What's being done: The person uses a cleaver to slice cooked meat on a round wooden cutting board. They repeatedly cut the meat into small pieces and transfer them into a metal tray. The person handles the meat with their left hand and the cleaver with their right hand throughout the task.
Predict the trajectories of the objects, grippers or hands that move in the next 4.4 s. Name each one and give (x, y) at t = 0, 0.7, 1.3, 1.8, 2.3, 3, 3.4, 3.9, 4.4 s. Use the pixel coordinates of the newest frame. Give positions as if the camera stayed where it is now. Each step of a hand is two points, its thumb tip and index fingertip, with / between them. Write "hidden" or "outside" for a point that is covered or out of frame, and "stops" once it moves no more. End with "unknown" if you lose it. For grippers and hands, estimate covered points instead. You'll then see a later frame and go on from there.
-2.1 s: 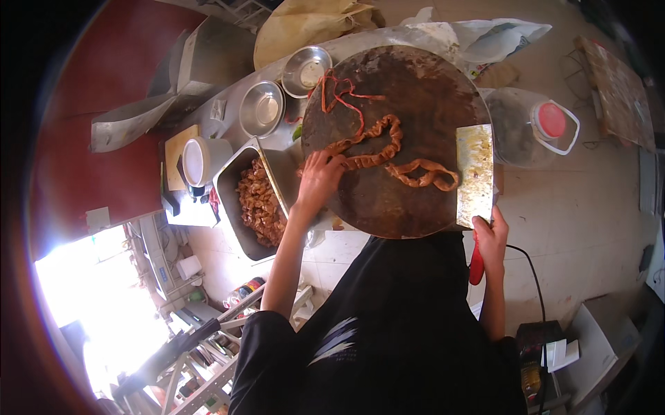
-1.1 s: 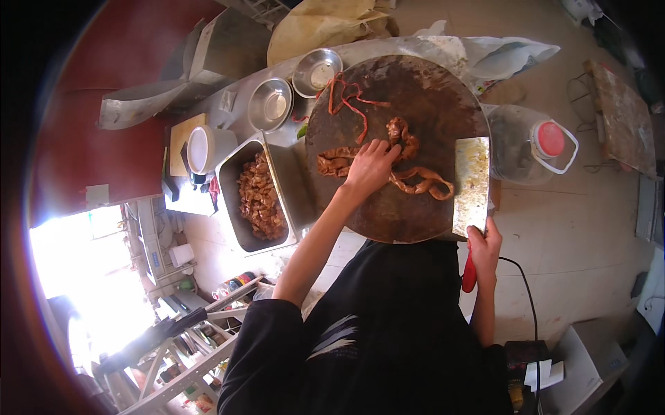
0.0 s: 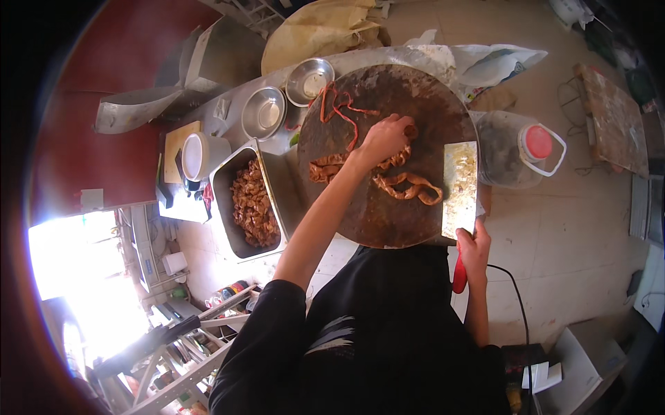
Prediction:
cleaver with red handle: (460, 193) (465, 193) (465, 193) (464, 195) (488, 174) (457, 87) (479, 147) (469, 149) (490, 161)
left hand: (406, 136)/(411, 125) (410, 141)/(419, 127) (320, 158)/(324, 149) (315, 171)/(318, 164) (310, 174)/(313, 165) (414, 154)/(408, 124) (430, 156)/(424, 128) (425, 152)/(429, 131) (423, 151)/(427, 134)
right hand: (461, 229)/(464, 233) (463, 230)/(465, 227) (464, 230)/(465, 224) (462, 230)/(464, 227) (495, 216)/(502, 215) (492, 129)/(501, 124) (525, 160)/(530, 157) (517, 153)/(519, 153) (533, 176)/(532, 172)

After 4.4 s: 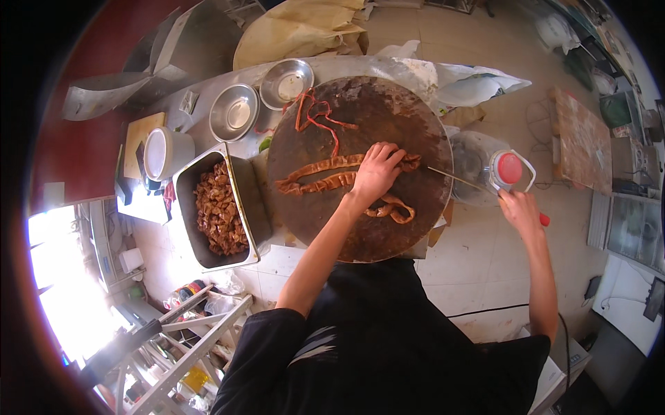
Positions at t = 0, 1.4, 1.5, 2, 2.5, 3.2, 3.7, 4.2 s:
cleaver with red handle: (461, 182) (449, 204) (446, 205) (443, 211) (412, 238) (424, 229) (413, 225) (420, 228)
short loop of cooked meat: (391, 209) (391, 209) (391, 208) (384, 210) (367, 212) (357, 209) stops
left hand: (397, 168)/(403, 152) (386, 214)/(392, 205) (381, 211)/(386, 199) (365, 216)/(376, 203) (346, 222)/(357, 207) (336, 220)/(345, 212) (335, 223)/(346, 212) (332, 224)/(344, 211)
right hand: (502, 199)/(501, 194) (452, 240)/(455, 232) (451, 241)/(454, 233) (450, 246)/(453, 243) (448, 260)/(452, 260) (464, 253)/(467, 256) (459, 244)/(461, 246) (455, 250)/(456, 248)

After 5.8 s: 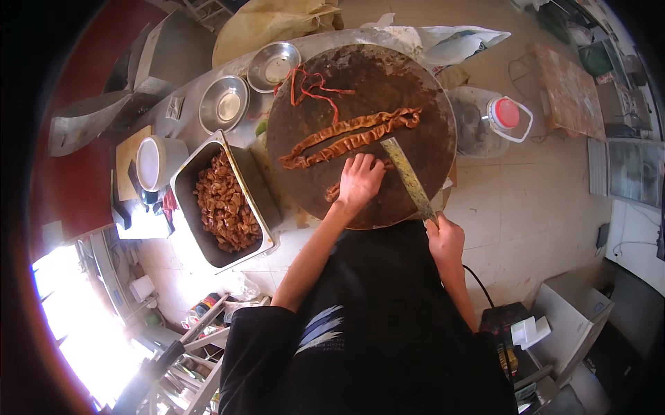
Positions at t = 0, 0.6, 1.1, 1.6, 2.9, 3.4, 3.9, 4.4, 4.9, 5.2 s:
cleaver with red handle: (409, 181) (395, 182) (402, 185) (384, 184) (376, 187) (378, 187) (368, 190) (371, 190) (362, 193) (359, 186)
left hand: (381, 170)/(378, 167) (378, 174)/(377, 173) (363, 186)/(362, 165) (368, 185)/(364, 164) (347, 188)/(348, 174) (344, 189)/(345, 175) (342, 190)/(344, 180) (339, 191)/(339, 180) (341, 195)/(337, 186) (340, 197)/(335, 185)
right hand: (428, 220)/(435, 223) (413, 225)/(416, 216) (419, 228)/(423, 220) (407, 226)/(408, 219) (400, 226)/(401, 216) (401, 227)/(403, 218) (394, 226)/(394, 218) (394, 229)/(396, 221) (385, 230)/(387, 218) (383, 225)/(384, 214)

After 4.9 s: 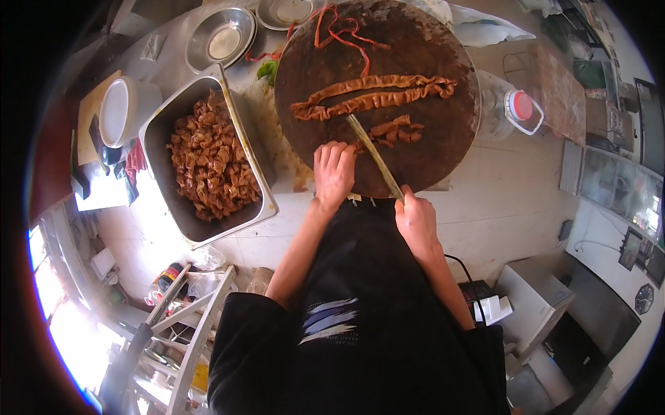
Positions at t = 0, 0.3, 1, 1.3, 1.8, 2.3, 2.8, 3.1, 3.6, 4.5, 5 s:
cleaver with red handle: (376, 158) (376, 149) (365, 159) (378, 149) (446, 158) (411, 153) (404, 156) (388, 155) (274, 155) (395, 124) (463, 159)
short loop of cooked meat: (384, 135) (385, 135) (382, 136) (389, 133) (385, 134) (397, 129) (400, 133) (386, 129) (242, 131) hidden hidden
left hand: (353, 157)/(354, 147) (352, 160)/(352, 145) (347, 161)/(348, 151) (347, 163)/(347, 149) (368, 153)/(360, 127) (396, 145)/(389, 114) (396, 147)/(396, 116) (381, 146)/(377, 112) (243, 150)/(221, 124) (258, 173)/(258, 160) (404, 119)/(403, 103)
right hand: (399, 200)/(402, 187) (400, 194)/(402, 182) (390, 202)/(392, 190) (396, 196)/(399, 187) (437, 197)/(440, 194) (408, 193)/(411, 195) (403, 197)/(406, 199) (394, 202)/(396, 201) (309, 209)/(312, 208) (404, 180)/(406, 181) (454, 194)/(455, 195)

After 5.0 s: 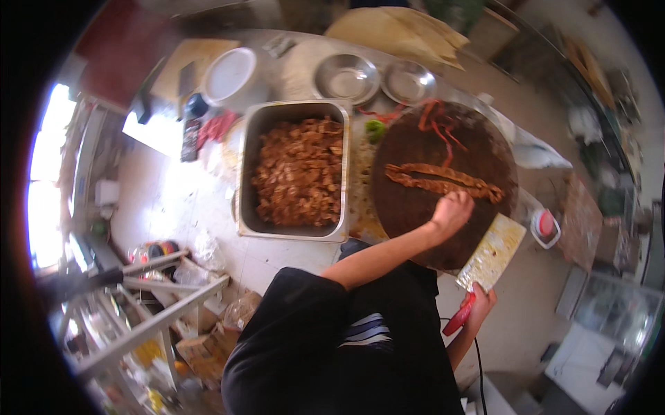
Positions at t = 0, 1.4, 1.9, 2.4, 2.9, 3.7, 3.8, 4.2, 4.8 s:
cleaver with red handle: (492, 254) (509, 225) (566, 211) (512, 213) (513, 220) (504, 215) (501, 212) (494, 211) (489, 203)
long strip of cooked meat: (445, 179) (445, 179) (445, 179) (442, 182) (437, 183) (436, 185) stops
left hand: (458, 211)/(462, 198) (348, 193)/(351, 174) (433, 219)/(446, 210) (475, 203)/(486, 186) (475, 199)/(484, 189) (483, 199)/(494, 188) (483, 198)/(493, 185) (480, 201)/(487, 185) (474, 198)/(483, 185)
right hand: (477, 281)/(476, 282) (498, 252)/(497, 252) (538, 233)/(544, 232) (499, 248)/(501, 246) (496, 251)/(497, 249) (493, 249)/(496, 245) (492, 248)/(496, 243) (490, 248)/(494, 243) (484, 240)/(490, 233)

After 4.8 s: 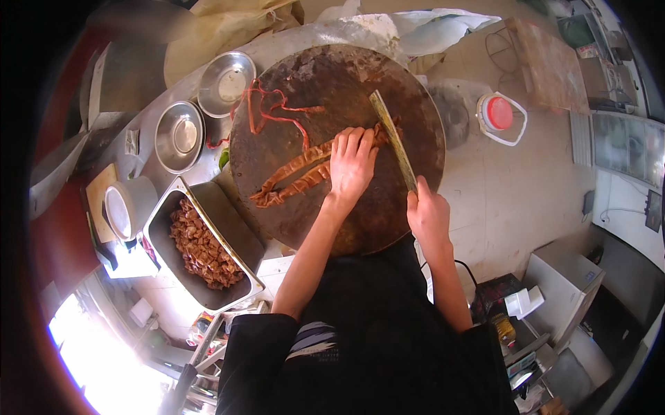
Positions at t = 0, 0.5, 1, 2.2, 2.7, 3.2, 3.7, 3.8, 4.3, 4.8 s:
cleaver with red handle: (395, 142) (375, 112) (386, 150) (357, 126) (379, 158) (362, 139) (344, 155) (334, 141) (364, 180) (311, 142)
long strip of cooked meat: (320, 163) (320, 162) (315, 165) (310, 168) (312, 166) (310, 165) (310, 163) (311, 161) (312, 165) (306, 162)
left hand: (373, 149)/(371, 129) (370, 150)/(369, 130) (362, 155)/(359, 135) (350, 163)/(343, 141) (335, 170)/(320, 148) (328, 174)/(315, 152) (303, 184)/(285, 165) (304, 183)/(287, 165) (301, 189)/(289, 171) (298, 186)/(288, 169)
right hand: (412, 192)/(415, 178) (403, 165)/(403, 155) (407, 200)/(409, 187) (383, 176)/(385, 166) (393, 213)/(398, 198) (382, 196)/(387, 184) (368, 204)/(369, 188) (362, 189)/(362, 173) (372, 235)/(380, 218) (343, 189)/(342, 176)

